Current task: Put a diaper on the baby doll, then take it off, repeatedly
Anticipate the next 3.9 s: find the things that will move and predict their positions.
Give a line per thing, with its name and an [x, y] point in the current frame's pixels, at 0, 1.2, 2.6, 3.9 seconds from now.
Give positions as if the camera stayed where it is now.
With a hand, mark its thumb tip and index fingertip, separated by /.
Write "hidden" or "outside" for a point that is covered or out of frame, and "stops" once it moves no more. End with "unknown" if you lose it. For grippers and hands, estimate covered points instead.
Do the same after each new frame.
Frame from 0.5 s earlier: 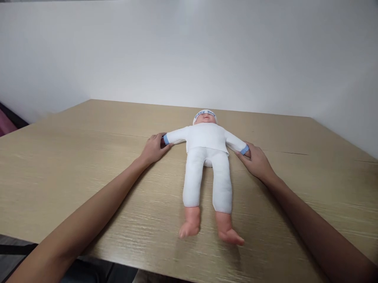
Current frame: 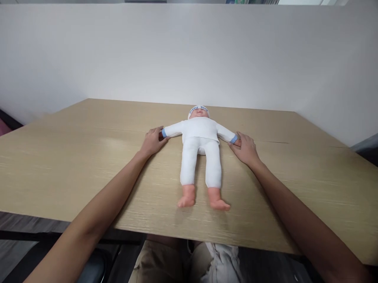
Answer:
baby doll in white outfit and cap: [200, 135] [202, 151] [202, 151] [201, 140]
white disposable diaper: [223, 263] outside outside [197, 250]
left hand: [168, 137]/[164, 128] outside outside [211, 182]/[218, 183]
right hand: [230, 143]/[234, 134] outside/[227, 272] [196, 277]/[196, 241] [194, 244]/[191, 213]

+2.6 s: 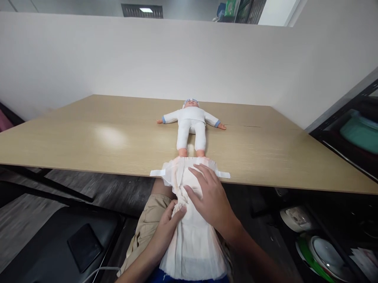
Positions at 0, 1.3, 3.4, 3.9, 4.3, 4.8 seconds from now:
baby doll in white outfit and cap: [192, 120] [192, 117] [189, 107] [184, 108] [188, 115] [189, 117]
white disposable diaper: [192, 216] [190, 185] [189, 143] stops
left hand: [187, 203]/[186, 207] [199, 147]/[204, 149] [198, 107]/[200, 101] [194, 117]/[202, 112] [185, 132]/[190, 126] [167, 146]/[181, 141]
right hand: [188, 185]/[188, 170] [188, 182]/[185, 161] [183, 126]/[183, 122] [199, 130]/[198, 127] [201, 134]/[193, 128] [207, 142]/[199, 144]

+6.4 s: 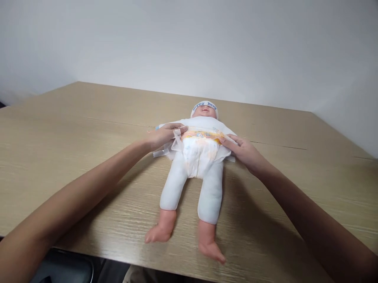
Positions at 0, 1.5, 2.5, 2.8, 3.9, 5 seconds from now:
white disposable diaper: [201, 153] [199, 163] [196, 163] [199, 158] [192, 152] [195, 155]
left hand: [188, 128]/[183, 135] [225, 158]/[221, 141] [225, 158]/[220, 138] [199, 138]/[203, 131] [178, 126]/[167, 139] [180, 131]/[177, 131]
right hand: [220, 137]/[218, 141] [229, 158]/[238, 167] [222, 157]/[216, 144] [221, 159]/[218, 139] [180, 143]/[181, 131] [205, 134]/[195, 122]

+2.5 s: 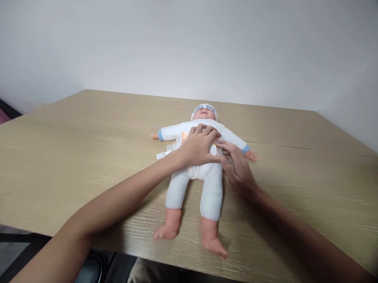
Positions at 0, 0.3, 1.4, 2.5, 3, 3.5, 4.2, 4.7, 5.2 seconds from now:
white disposable diaper: [198, 164] [201, 158] [193, 154] [196, 156] [203, 156] stops
left hand: [225, 158]/[220, 139] [199, 140]/[204, 133] [180, 129]/[170, 142] [182, 133]/[179, 133] [197, 176]/[186, 173] [196, 174]/[186, 174] [192, 171]/[186, 172] [192, 169]/[180, 164] [194, 169]/[187, 163]
right hand: [222, 157]/[216, 145] [221, 159]/[218, 141] [182, 144]/[183, 134] [205, 136]/[195, 125] [208, 179]/[213, 181] [209, 179]/[209, 179] [202, 176]/[208, 176] [206, 169]/[218, 164] [208, 168]/[215, 168]

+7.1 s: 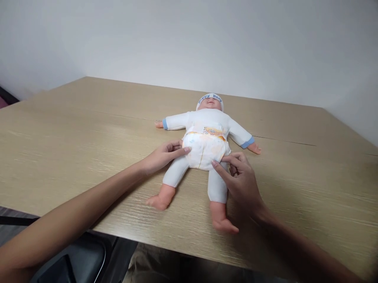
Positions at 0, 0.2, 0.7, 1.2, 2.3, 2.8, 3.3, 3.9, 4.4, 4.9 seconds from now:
baby doll in white outfit and cap: [207, 135] [207, 135] [207, 135] [207, 137] [207, 139] outside outside outside outside outside
white disposable diaper: [204, 150] [205, 151] [205, 150] [205, 151] [206, 151] outside outside outside outside outside
left hand: [193, 148]/[192, 152] [191, 144]/[184, 155] [179, 135]/[177, 142] [184, 126]/[185, 115] [184, 128]/[183, 121] outside/[161, 252] outside outside outside outside
right hand: [213, 161]/[216, 163] [214, 161]/[217, 162] [240, 145]/[244, 140] [230, 134]/[234, 124] [231, 135]/[233, 129] [267, 219]/[253, 197] outside outside outside outside

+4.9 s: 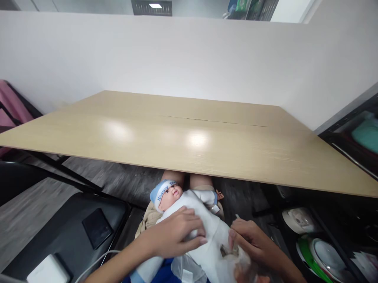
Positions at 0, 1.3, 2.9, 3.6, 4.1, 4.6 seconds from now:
baby doll in white outfit and cap: [198, 234] [188, 230] [185, 232] [181, 232] [176, 250] [178, 254]
white disposable diaper: [227, 263] [220, 207] [207, 199] [205, 184] stops
left hand: [207, 243]/[201, 241] [234, 258]/[235, 235] outside/[229, 248] [229, 274]/[233, 258] [140, 250]/[139, 242] [156, 253]/[153, 220]
right hand: [226, 231]/[230, 250] [225, 211]/[221, 215] [224, 178]/[215, 183] [193, 199]/[186, 185] [180, 202]/[177, 205] [191, 213]/[181, 205]

